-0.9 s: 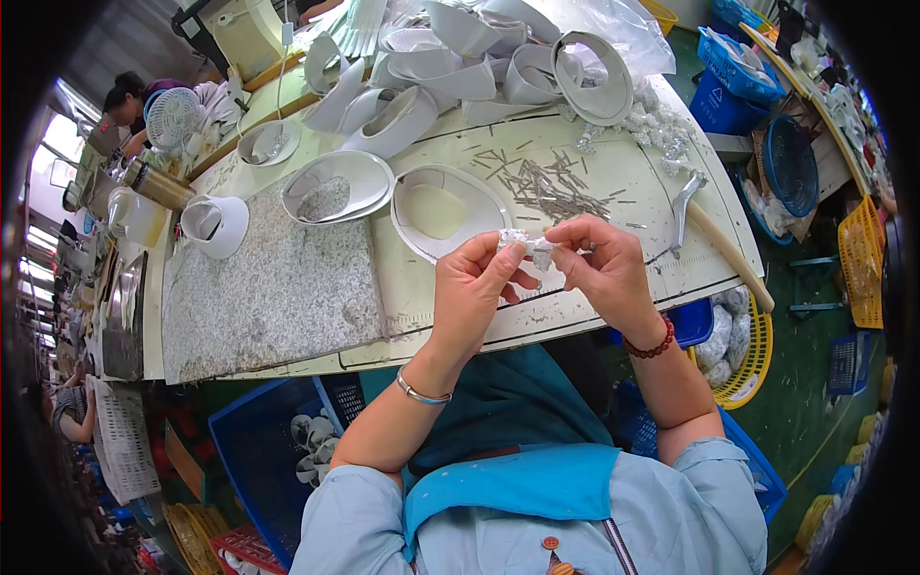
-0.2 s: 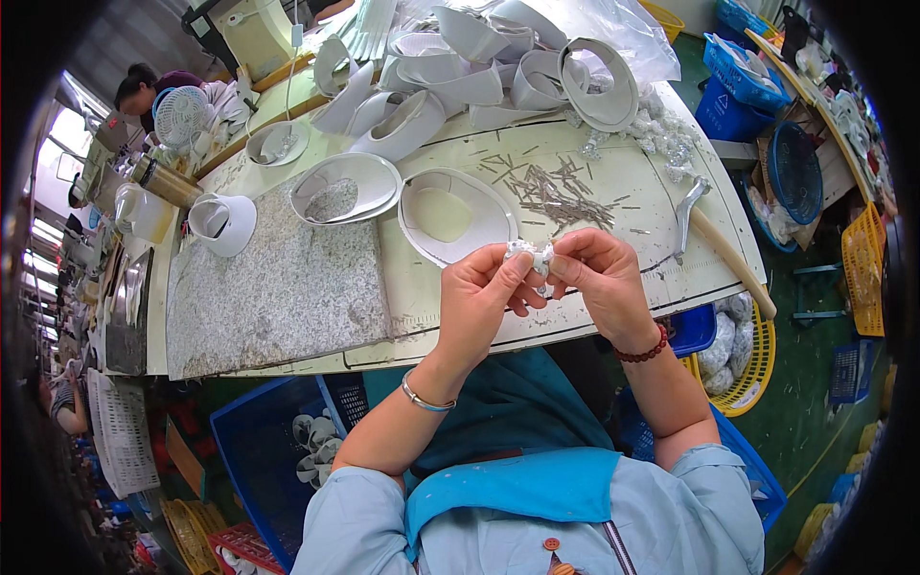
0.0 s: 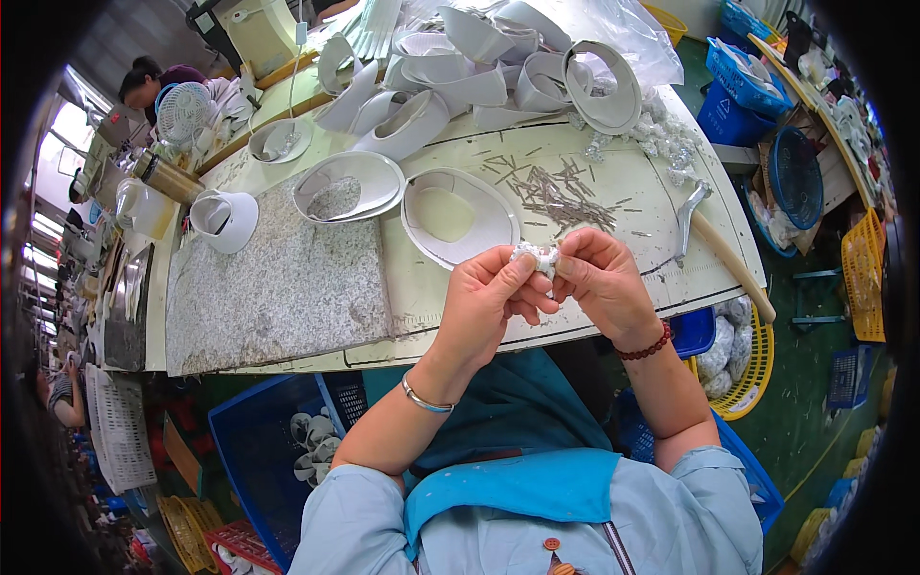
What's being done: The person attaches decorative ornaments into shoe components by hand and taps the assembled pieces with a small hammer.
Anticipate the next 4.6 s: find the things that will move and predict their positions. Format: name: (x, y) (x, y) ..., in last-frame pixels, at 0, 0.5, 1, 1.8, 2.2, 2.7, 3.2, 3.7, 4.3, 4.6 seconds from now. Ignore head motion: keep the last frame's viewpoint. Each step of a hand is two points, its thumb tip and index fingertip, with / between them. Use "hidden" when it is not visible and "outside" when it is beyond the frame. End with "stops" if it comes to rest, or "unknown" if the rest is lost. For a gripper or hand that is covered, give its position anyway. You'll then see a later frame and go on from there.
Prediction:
small white beaded ornament: (536, 257) (530, 256) (563, 248) (517, 256) (520, 262) (519, 266) (525, 269) (520, 261) (542, 274) (532, 283)
left hand: (521, 253)/(538, 266) (529, 259)/(538, 259) (559, 262)/(551, 254) (521, 268)/(518, 262) (527, 267)/(534, 264) (526, 270)/(528, 264) (534, 279)/(528, 269) (527, 262)/(530, 264) (507, 242)/(498, 207) (500, 249)/(501, 208)
right hand: (565, 258)/(560, 252) (552, 263)/(550, 252) (582, 248)/(575, 237) (545, 260)/(533, 247) (549, 269)/(535, 259) (539, 275)/(533, 258) (542, 280)/(534, 259) (545, 270)/(531, 252) (556, 274)/(544, 258) (549, 283)/(537, 269)

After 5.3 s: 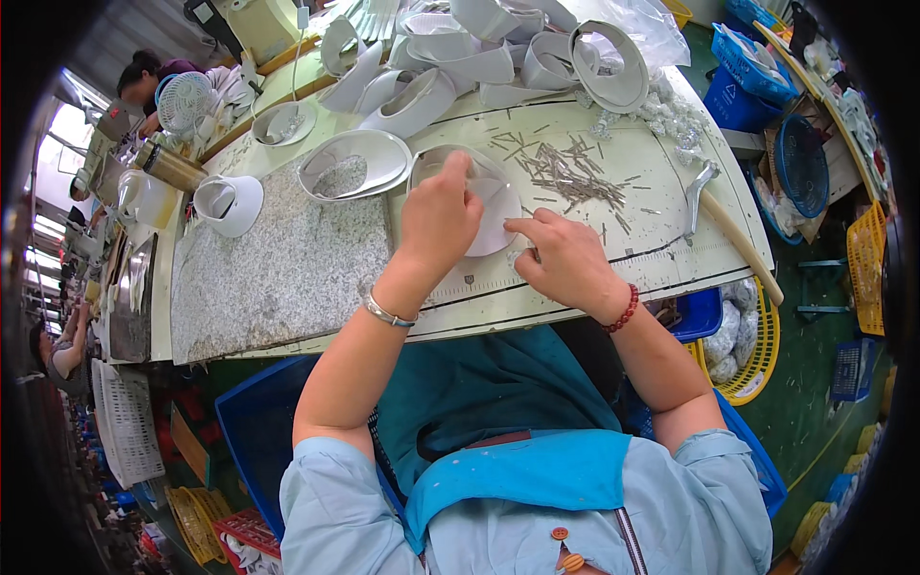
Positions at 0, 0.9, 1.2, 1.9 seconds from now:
small white beaded ornament: (533, 254) (523, 247) (522, 246) (511, 246)
white oval shoe upper: (471, 200) (473, 205) (502, 198) (513, 226)
left hand: (472, 198)/(472, 178) (472, 189)/(471, 170) (482, 191)/(480, 181) (492, 219)/(471, 153)
right hand: (527, 253)/(513, 229) (533, 243)/(517, 212) (540, 238)/(523, 187) (531, 246)/(525, 230)

